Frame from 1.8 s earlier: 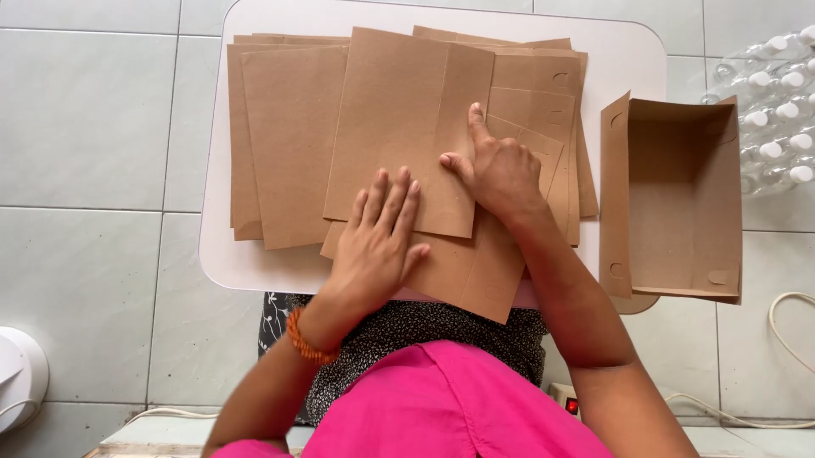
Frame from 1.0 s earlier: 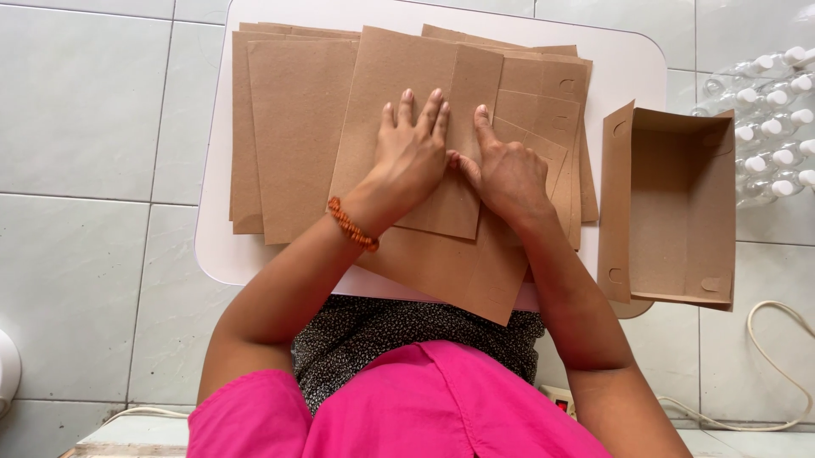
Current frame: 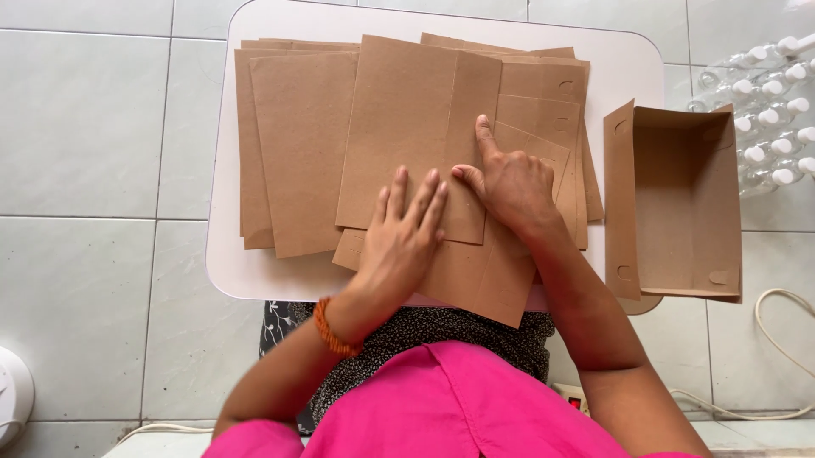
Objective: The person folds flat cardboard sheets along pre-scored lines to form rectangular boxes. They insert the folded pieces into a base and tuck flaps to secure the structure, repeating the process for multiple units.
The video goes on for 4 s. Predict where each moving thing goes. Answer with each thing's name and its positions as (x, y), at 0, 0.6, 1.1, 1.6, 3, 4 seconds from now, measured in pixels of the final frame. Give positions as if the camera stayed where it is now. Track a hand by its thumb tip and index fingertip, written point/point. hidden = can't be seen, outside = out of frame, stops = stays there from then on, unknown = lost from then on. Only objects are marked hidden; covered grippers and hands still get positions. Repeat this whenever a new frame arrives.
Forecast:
brown cardboard sleeve: (419, 139) (418, 139) (419, 139) (417, 138) (467, 186) (474, 189)
left hand: (438, 236)/(444, 187) (434, 192)/(447, 153) (467, 111)/(457, 66) (432, 190)/(425, 139) (414, 219)/(408, 167) (458, 346)/(497, 242)
right hand: (453, 167)/(477, 118) (458, 169)/(473, 120) (452, 167)/(477, 117) (455, 168)/(473, 121) (497, 183)/(513, 137) (510, 113)/(546, 103)

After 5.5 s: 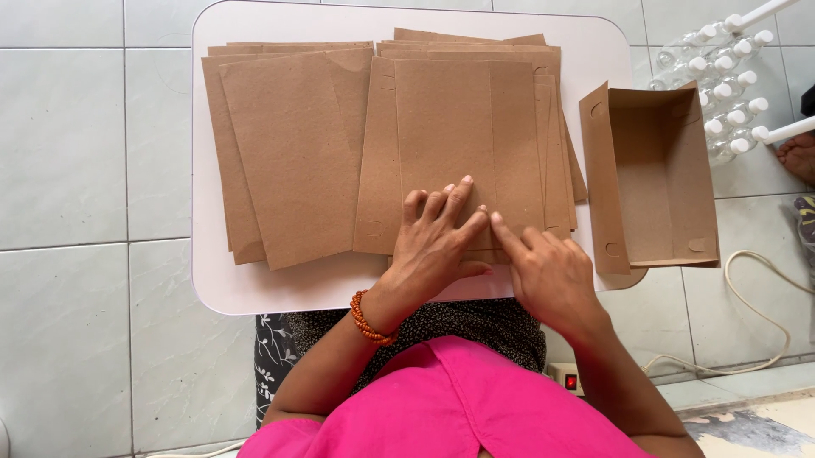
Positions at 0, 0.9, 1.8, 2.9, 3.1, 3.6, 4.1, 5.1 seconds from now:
left hand: (483, 276)/(480, 215) (486, 272)/(479, 214) (481, 273)/(479, 214) (485, 271)/(479, 216) (486, 268)/(478, 216) (467, 283)/(449, 209) (464, 225)/(405, 165) (438, 109)/(391, 56)
right hand: (515, 253)/(495, 224) (506, 99)/(479, 66) (516, 268)/(498, 241) (517, 109)/(490, 94) (487, 110)/(486, 77) (477, 175)/(488, 146) stops

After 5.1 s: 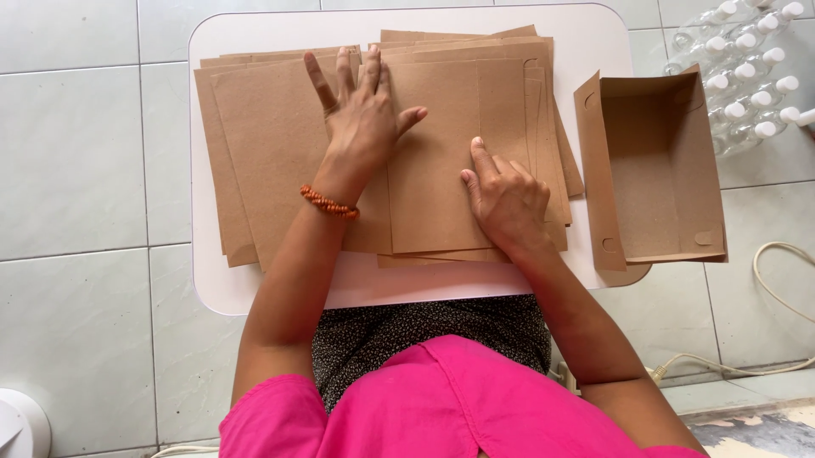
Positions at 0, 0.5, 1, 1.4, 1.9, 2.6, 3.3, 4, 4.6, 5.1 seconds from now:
brown cardboard sleeve: (458, 155) (460, 155) (456, 159) (460, 154) (450, 164) (481, 191) (447, 95) (440, 86) (398, 159) (438, 87)
left hand: (428, 109)/(381, 58) (407, 244)/(393, 194) (420, 293)/(405, 257) (425, 250)/(396, 196) (432, 232)/(438, 215) (418, 265)/(432, 249) (380, 166)/(366, 98) (407, 129)/(369, 113) (345, 89)/(296, 83) (395, 118)/(374, 103)
right hand: (465, 173)/(477, 141) (466, 173)/(478, 143) (476, 178)/(477, 155) (527, 202)/(543, 177) (524, 211)/(532, 180) (541, 187)/(530, 204) (515, 92)/(529, 49) (470, 113)/(473, 123) (438, 174)/(445, 190) (533, 82)/(481, 72)

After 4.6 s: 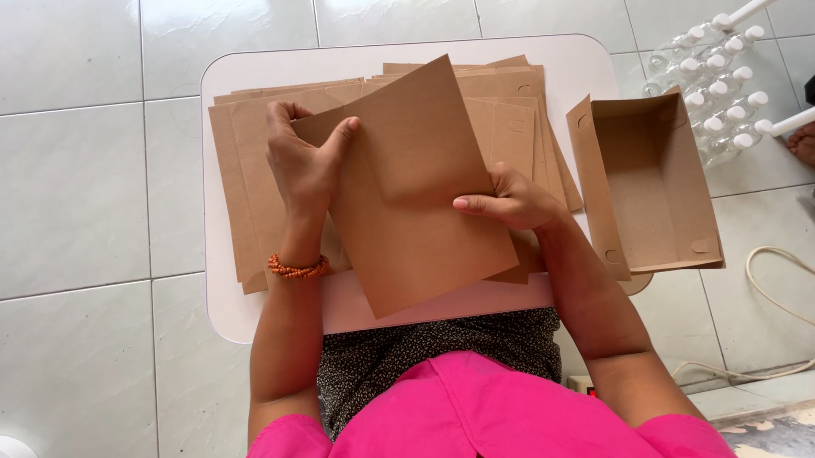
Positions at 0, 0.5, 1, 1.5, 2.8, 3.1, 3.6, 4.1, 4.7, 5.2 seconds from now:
brown cardboard sleeve: (407, 184) (445, 117) (450, 122) (413, 153) (370, 122) stops
open brown cardboard tray: (646, 183) (646, 183) (646, 183) (646, 183) (680, 222) (664, 176) (615, 173) stops
left hand: (354, 120)/(307, 117) (404, 146)/(383, 133) (377, 162)/(385, 134) (374, 156)/(371, 114) (334, 124)/(326, 112) (334, 125)/(326, 113) (337, 122)/(322, 118) (339, 124)/(342, 118) stops
right hand: (447, 197)/(454, 212) (534, 110)/(484, 102) (522, 126)/(464, 117) (489, 149)/(446, 113) (683, 213)/(697, 194) (654, 223)/(653, 197) (616, 222)/(632, 193) (733, 196)/(685, 197) (676, 170)/(619, 160) (647, 190)/(624, 181)

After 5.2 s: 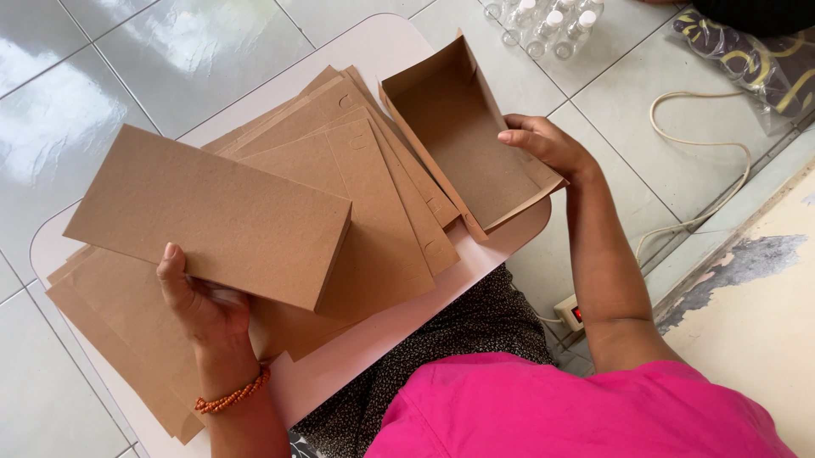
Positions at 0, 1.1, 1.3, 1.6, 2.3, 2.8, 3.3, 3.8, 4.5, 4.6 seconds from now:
brown cardboard sleeve: (211, 218) (162, 243) (150, 254) (156, 258) (153, 258) (146, 250) (101, 267) (103, 285) (211, 305) (210, 308)
open brown cardboard tray: (471, 136) (446, 188) (430, 244) (420, 253) (414, 250) (388, 249) (348, 225) (386, 174) (381, 193) (374, 201)
left hand: (166, 244)/(184, 232) (99, 284)/(123, 252) (88, 295)/(108, 266) (93, 297)/(113, 267) (108, 292)/(128, 280) (100, 281)/(98, 276) (78, 313)/(67, 296) outside (108, 384)/(57, 338) (105, 388)/(57, 343)
right hand: (494, 139)/(479, 136) (494, 146)/(463, 130) (464, 199)/(433, 185) (442, 207)/(414, 201) (429, 212)/(406, 200) (392, 200)/(362, 201) (503, 113)/(467, 100) (471, 165)/(456, 132) (449, 151)/(430, 132) (444, 157)/(424, 135)

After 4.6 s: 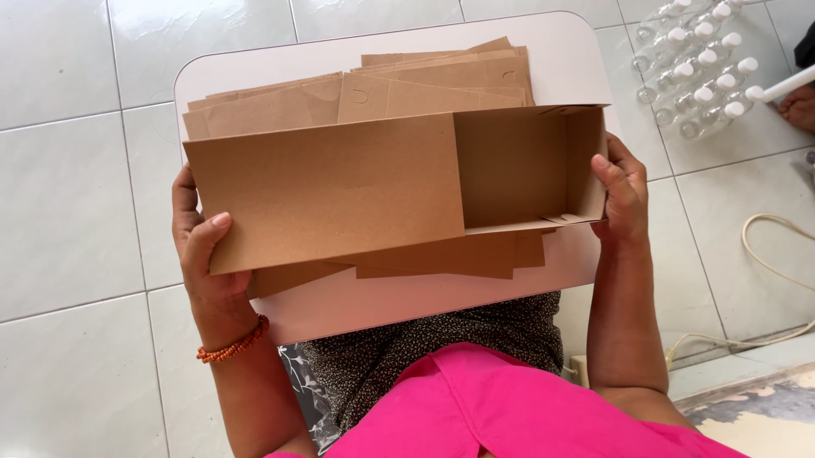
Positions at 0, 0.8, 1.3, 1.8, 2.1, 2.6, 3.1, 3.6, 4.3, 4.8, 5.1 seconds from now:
brown cardboard sleeve: (327, 191) (363, 197) (368, 208) (371, 214) (370, 206) (353, 200) (347, 200) (349, 199) (328, 209) (324, 189) (325, 155)
left hand: (223, 212)/(199, 154) (267, 220)/(234, 149) (275, 228)/(240, 143) (256, 224)/(248, 157) (260, 216)/(268, 162) (245, 218)/(247, 174) (243, 223)/(244, 181) (172, 213)/(229, 177) (195, 214)/(247, 183) (193, 214)/(248, 185) (215, 194)/(242, 193)
right hand: (597, 158)/(582, 131) (520, 188)/(503, 144) (505, 207)/(484, 161) (499, 157)/(489, 127) (491, 146)/(490, 163) (462, 172)/(454, 181) (443, 194)/(449, 178) (468, 173)/(462, 173) (444, 207)/(453, 142) (453, 194)/(459, 190) (451, 191)/(463, 188)

